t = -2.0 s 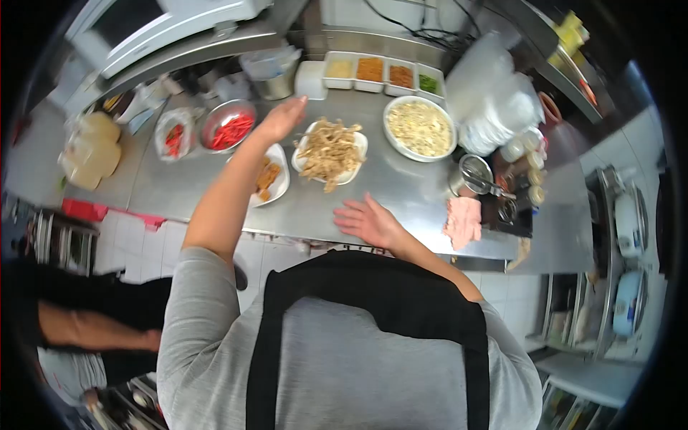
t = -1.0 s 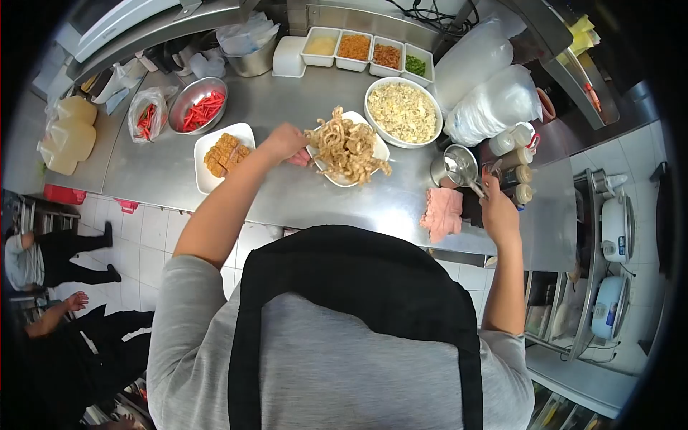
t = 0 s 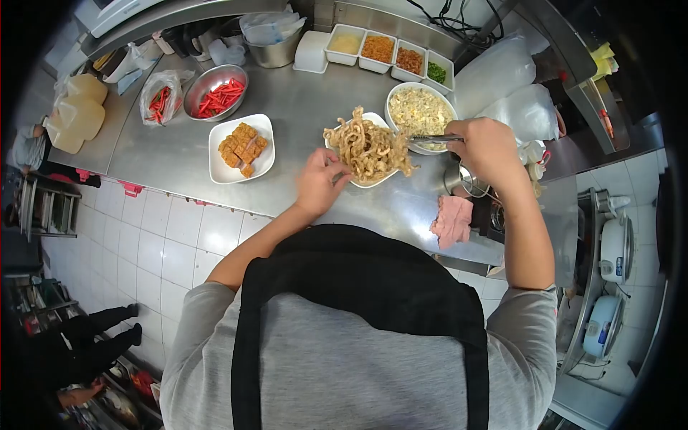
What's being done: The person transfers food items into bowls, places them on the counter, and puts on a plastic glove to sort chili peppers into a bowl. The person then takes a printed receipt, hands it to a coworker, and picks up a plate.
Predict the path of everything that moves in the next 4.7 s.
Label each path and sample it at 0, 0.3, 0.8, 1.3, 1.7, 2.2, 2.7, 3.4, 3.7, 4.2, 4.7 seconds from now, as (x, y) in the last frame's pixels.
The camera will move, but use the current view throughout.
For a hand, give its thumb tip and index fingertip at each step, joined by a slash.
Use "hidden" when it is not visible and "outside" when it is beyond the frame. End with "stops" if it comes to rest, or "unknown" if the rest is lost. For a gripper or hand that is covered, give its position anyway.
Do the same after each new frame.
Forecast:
metal tongs: (432, 139) (394, 127) (420, 156) (413, 145) (418, 131) (381, 114) (423, 150) (434, 164) (389, 189) (483, 179) (473, 179)
left hand: (348, 178)/(347, 172) (347, 182)/(349, 175) (320, 138)/(322, 127) (330, 140)/(331, 132) (329, 140)/(332, 134) (328, 143)/(329, 138) (352, 114)/(351, 111) (342, 123)/(340, 114) (332, 151)/(330, 144) (341, 170)/(337, 159) (343, 173)/(343, 166)
right hand: (455, 146)/(454, 137) (420, 128)/(416, 122) (437, 164)/(446, 156) (435, 145)/(433, 136) (442, 131)/(438, 119) (394, 115)/(402, 112) (440, 149)/(442, 141) (454, 170)/(458, 161) (404, 195)/(409, 188) (493, 191)/(500, 184) (467, 175)/(471, 167)

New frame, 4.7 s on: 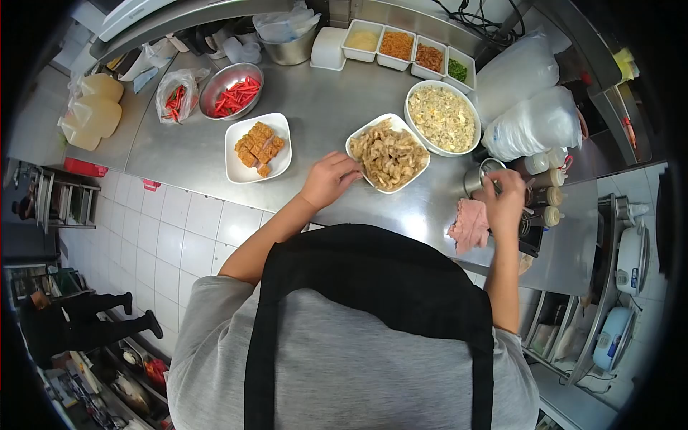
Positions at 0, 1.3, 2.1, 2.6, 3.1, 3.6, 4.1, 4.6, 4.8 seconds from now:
white plate of fried strips: (388, 153) (381, 171) (497, 346) (539, 359) (585, 285) (598, 209) (597, 174) stops
white plate of sliced fried cutlet: (258, 147) (258, 149) (435, 271) (542, 290) (572, 225) (575, 166) (578, 151) stops
left hand: (360, 176)/(360, 169) (232, 169)/(234, 157) (407, 294)/(413, 271) (528, 296)/(531, 280) (568, 236)/(567, 223) (582, 185)/(577, 177) (587, 243)/(585, 243) (467, 262)/(463, 267) (429, 209)/(425, 204)
right hand: (487, 180)/(491, 172) (390, 206)/(397, 181) (483, 365)/(494, 346) (521, 372)/(528, 363) (574, 299)/(577, 292) (595, 221)/(596, 215) (588, 204)/(587, 203) (654, 210)/(653, 203) unknown

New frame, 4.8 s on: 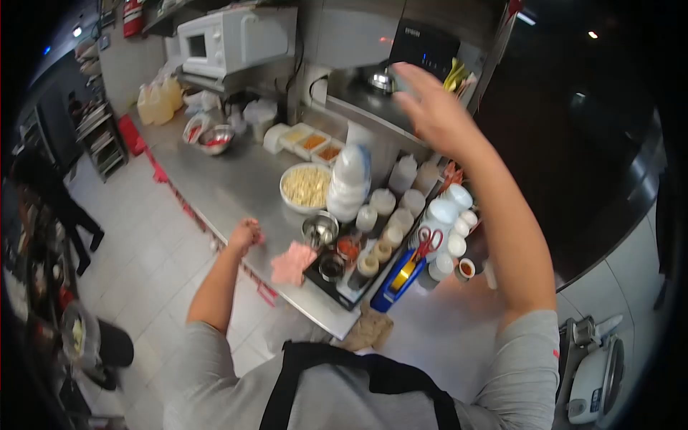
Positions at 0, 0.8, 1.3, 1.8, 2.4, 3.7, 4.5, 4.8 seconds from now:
white bowl of fried rice: (306, 187) (292, 197) (233, 249) (458, 338) (515, 319) (507, 302) stops
small white sauce dish: (444, 264) (444, 264) (444, 264) (444, 264) (450, 264) (458, 285) stops
left hand: (256, 225)/(257, 223) (280, 214)/(278, 208) (209, 283)/(207, 260) (432, 345)/(431, 329) (451, 272)/(453, 264) (461, 292)/(462, 287) (268, 351)/(270, 329) (247, 321)/(242, 305)
right hand: (400, 94)/(403, 69) (372, 72)/(384, 58) (332, 272)/(327, 257) (483, 347)/(469, 338) (524, 337)/(515, 331) (463, 283)/(467, 284) (436, 198)/(447, 183) (415, 180)/(430, 167)

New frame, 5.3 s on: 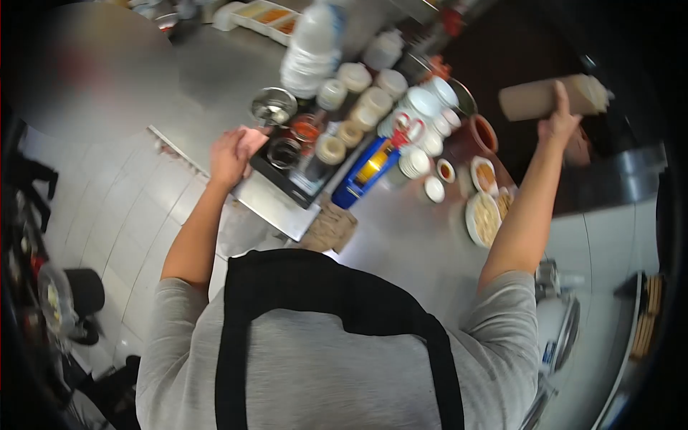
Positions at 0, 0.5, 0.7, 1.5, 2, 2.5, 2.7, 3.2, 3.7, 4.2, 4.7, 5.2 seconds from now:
large squeeze bottle of brown sauce: (550, 99) (471, 213) (475, 212) (476, 213) (485, 138) (419, 57) (417, 59) (411, 64) stops
left hand: (243, 146)/(242, 130) (246, 145)/(245, 130) (246, 144)/(245, 131) (246, 145)/(245, 131) (253, 148)/(244, 136) (244, 148)/(239, 135) (245, 148)/(241, 135) (190, 165)/(186, 167) (137, 157)/(138, 158) (145, 126)/(149, 123) (143, 128)/(146, 125) (137, 163)/(138, 165)
right hand: (557, 83)/(571, 84) (464, 229)/(470, 202) (467, 224)/(470, 198) (468, 225)/(470, 200) (500, 129)/(498, 120) (398, 61)/(418, 50) (405, 70)/(418, 63) (356, 134)/(353, 139) (173, 186)/(167, 179) (160, 145)/(153, 140) (163, 146)/(155, 140) (158, 143)/(152, 138)

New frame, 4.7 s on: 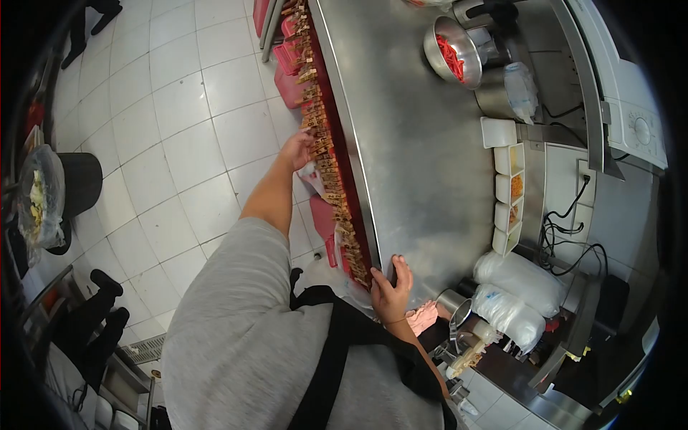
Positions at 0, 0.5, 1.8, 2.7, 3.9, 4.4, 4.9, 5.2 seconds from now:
left hand: (312, 135)/(317, 133) (260, 151)/(260, 155) (427, 357)/(428, 355) (412, 380)/(427, 377) (317, 413)/(315, 415) (343, 400)/(344, 404) (278, 238)/(306, 231) (182, 203)/(180, 177)
right hand: (377, 281)/(374, 270) (381, 287)/(381, 278) (484, 362)/(487, 362) (525, 397)/(529, 399) (587, 299)/(601, 302) (587, 321)/(600, 325) (591, 364)/(597, 372) (572, 383)/(577, 382)

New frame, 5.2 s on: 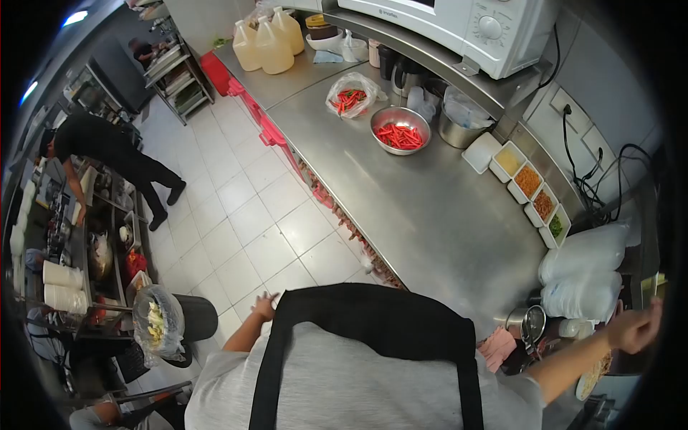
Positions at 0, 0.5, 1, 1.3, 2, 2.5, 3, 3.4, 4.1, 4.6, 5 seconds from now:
steel bowl of red chilies: (400, 130) (396, 126) (398, 154) (398, 154) (398, 154) (398, 154) hidden hidden hidden hidden hidden
round white plastic container: hidden hidden hidden hidden hidden hidden (467, 401) (467, 401) outside (482, 415) (475, 410)
left hand: (281, 312)/(277, 295) (305, 116)/(305, 110) (346, 71)/(347, 65) (351, 70)/(351, 68) (393, 155)/(389, 159) (448, 352)/(456, 350) outside outside outside outside (465, 413)/(482, 401)

